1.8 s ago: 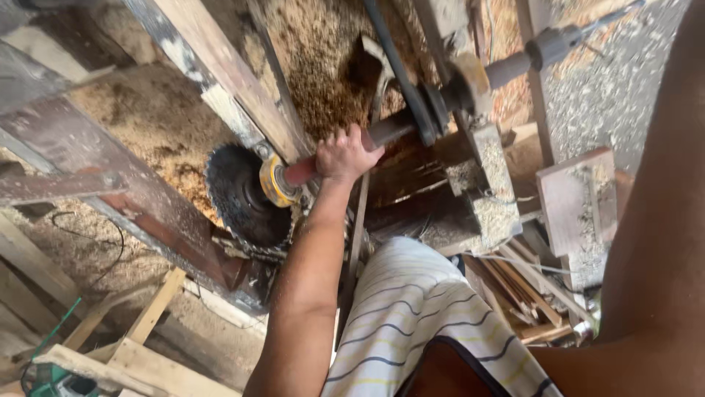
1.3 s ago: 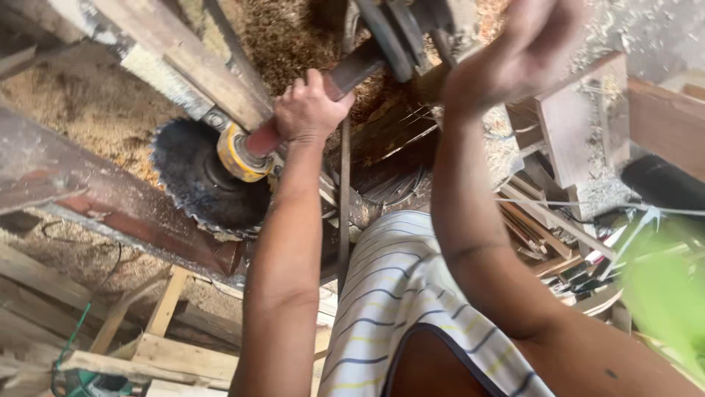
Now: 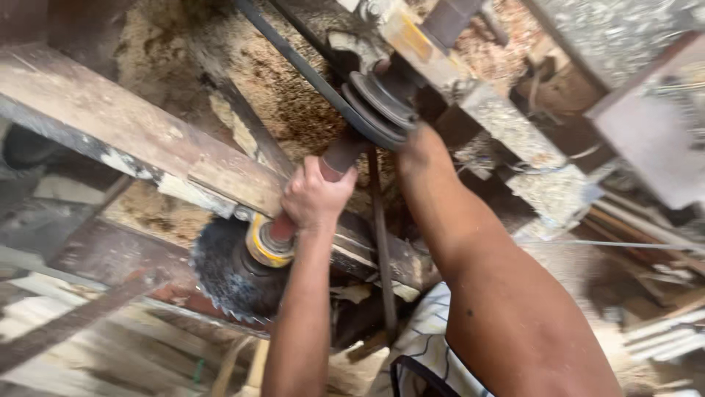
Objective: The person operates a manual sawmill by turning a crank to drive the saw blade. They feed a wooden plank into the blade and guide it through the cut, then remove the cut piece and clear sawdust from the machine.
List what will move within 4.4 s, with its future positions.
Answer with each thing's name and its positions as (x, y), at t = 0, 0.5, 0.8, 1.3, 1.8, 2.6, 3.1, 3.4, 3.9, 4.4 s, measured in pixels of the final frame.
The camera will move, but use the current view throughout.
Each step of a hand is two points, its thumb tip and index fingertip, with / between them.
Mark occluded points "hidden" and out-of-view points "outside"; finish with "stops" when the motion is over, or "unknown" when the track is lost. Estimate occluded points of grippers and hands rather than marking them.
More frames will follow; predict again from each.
long metal crowbar with claw head: (379, 215) (379, 215) (379, 215) (379, 215) (379, 215) (382, 256) (397, 315) (409, 279) (424, 213) (388, 184)
left hand: (353, 169)/(316, 163) (356, 184)/(322, 185) (360, 190)/(322, 183) (357, 177)/(324, 177) (357, 173)/(322, 171) (364, 147)/(312, 123) (438, 382)/(410, 341) (483, 345)/(445, 307) (493, 267)/(456, 231) (459, 246)/(426, 218)
right hand: (376, 82)/(380, 79) (432, 104)/(439, 104) (426, 102)/(435, 102) (391, 90)/(403, 89) (384, 92)/(399, 89) (352, 188)/(366, 192) (383, 190)/(387, 193) (394, 169)/(395, 172) (387, 116)/(391, 117) (381, 98)/(386, 99)

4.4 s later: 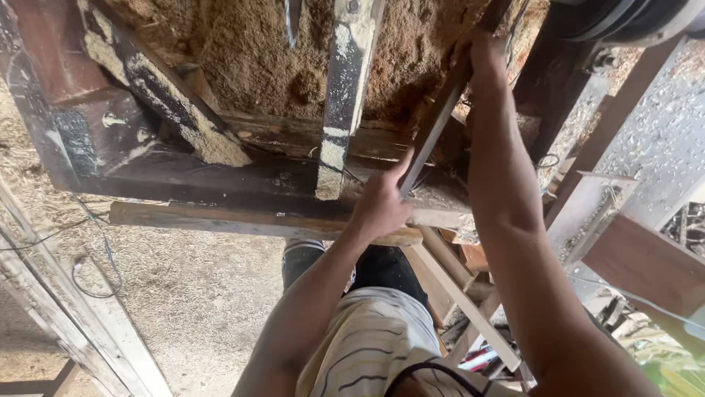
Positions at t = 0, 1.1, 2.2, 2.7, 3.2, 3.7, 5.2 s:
long metal crowbar with claw head: (460, 75) (439, 125) (418, 162) (437, 233) (410, 221) (297, 311) hidden
left hand: (404, 194)/(405, 148) (375, 230)/(385, 173) (368, 252)/(363, 208) outside/(343, 303) (304, 357)/(304, 277) outside/(252, 337) outside
right hand: (466, 37)/(463, 43) (432, 76)/(453, 74) (383, 111)/(391, 115) (357, 147)/(353, 166) (338, 140)/(327, 151) (317, 179)/(316, 184) (222, 374)/(192, 344)

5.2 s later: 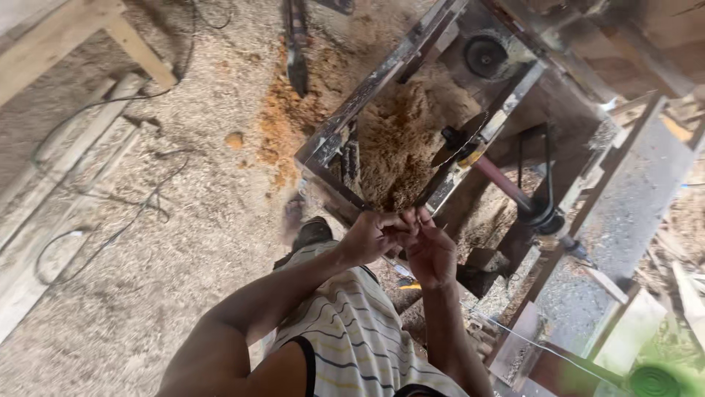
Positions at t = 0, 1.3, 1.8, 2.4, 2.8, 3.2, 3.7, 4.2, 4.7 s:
long metal crowbar with claw head: hidden (434, 258) (445, 264) (462, 255) (444, 248) (423, 242) stops
left hand: (411, 235)/(409, 232) (251, 170)/(249, 170) (247, 175)/(244, 177) (280, 198)/(268, 203) (267, 179)/(261, 191) (248, 149)/(242, 155) (309, 170)/(306, 188) (307, 194)/(304, 199) (377, 218)/(395, 205)
right hand: (424, 225)/(419, 210) (435, 268)/(433, 273) (436, 300)/(439, 306) (473, 273)/(472, 282) (444, 267)/(446, 275) (422, 265)/(427, 247) (319, 168)/(337, 153) (312, 172)/(322, 158) (423, 233)/(428, 212)

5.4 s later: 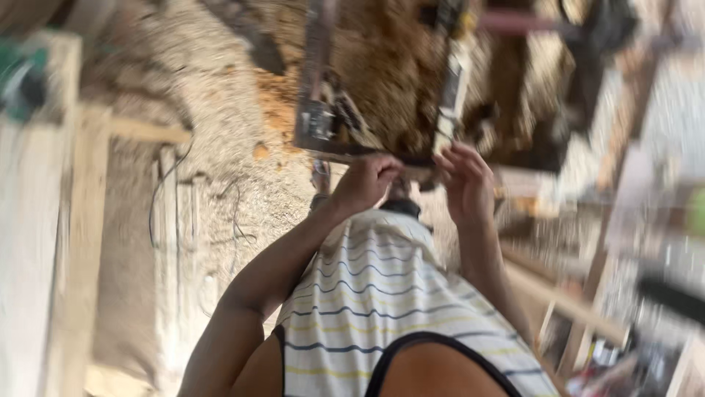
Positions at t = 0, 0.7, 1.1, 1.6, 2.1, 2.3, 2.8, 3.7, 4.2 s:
long metal crowbar with claw head: (439, 163) (435, 167) (446, 172) (452, 169) (461, 167) (461, 161) (468, 147) (479, 130) (455, 170)
left hand: (397, 172)/(399, 171) (296, 243)/(296, 242) (285, 218)/(289, 220) (272, 219)/(275, 214) (260, 225)/(261, 220) (263, 224)/(265, 219) (440, 188)/(436, 151) (487, 172)/(485, 151) (444, 242)/(440, 206)
right hand: (466, 158)/(456, 147) (435, 152)/(428, 156) (452, 153)/(452, 154) (451, 185)/(442, 183) (452, 191)/(449, 194) (449, 186)/(446, 189) (464, 147)/(458, 151) (462, 158)/(459, 140) (458, 175)/(450, 156)

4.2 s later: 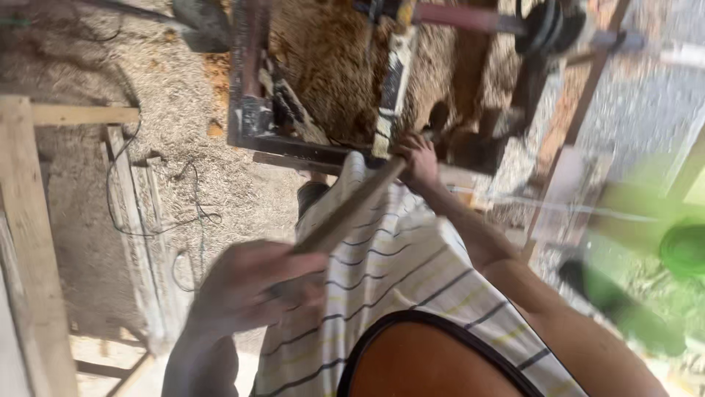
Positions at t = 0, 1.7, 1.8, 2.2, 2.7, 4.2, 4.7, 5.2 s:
long metal crowbar with claw head: (380, 182) (260, 244) (261, 223) (290, 176) (289, 152) (337, 172) (279, 180) (280, 221)
right hand: (401, 170)/(392, 150) (246, 258)/(243, 253) (254, 220)/(258, 223) (284, 172)/(276, 165) (288, 158)/(288, 148) (341, 182)/(337, 164) (345, 160)/(327, 145) (327, 164)/(313, 166)

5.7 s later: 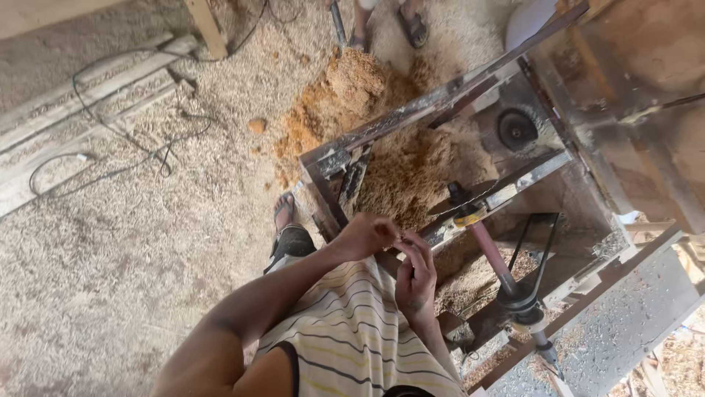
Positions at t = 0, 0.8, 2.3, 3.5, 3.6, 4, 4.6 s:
long metal crowbar with claw head: (388, 262) (373, 245) (378, 246) (387, 243) (388, 243) (390, 245) (396, 240)
left hand: (395, 237)/(392, 237) (233, 225)/(230, 229) (231, 212)/(233, 216) (228, 220)/(227, 222) (228, 221)/(227, 223) (226, 216)/(228, 219) (235, 208)/(235, 212)
right hand: (409, 260)/(398, 245) (436, 253)/(432, 237) (440, 245)/(447, 245) (452, 243)/(457, 241) (454, 245)/(457, 242) (464, 260)/(469, 244) (460, 247)/(467, 231)

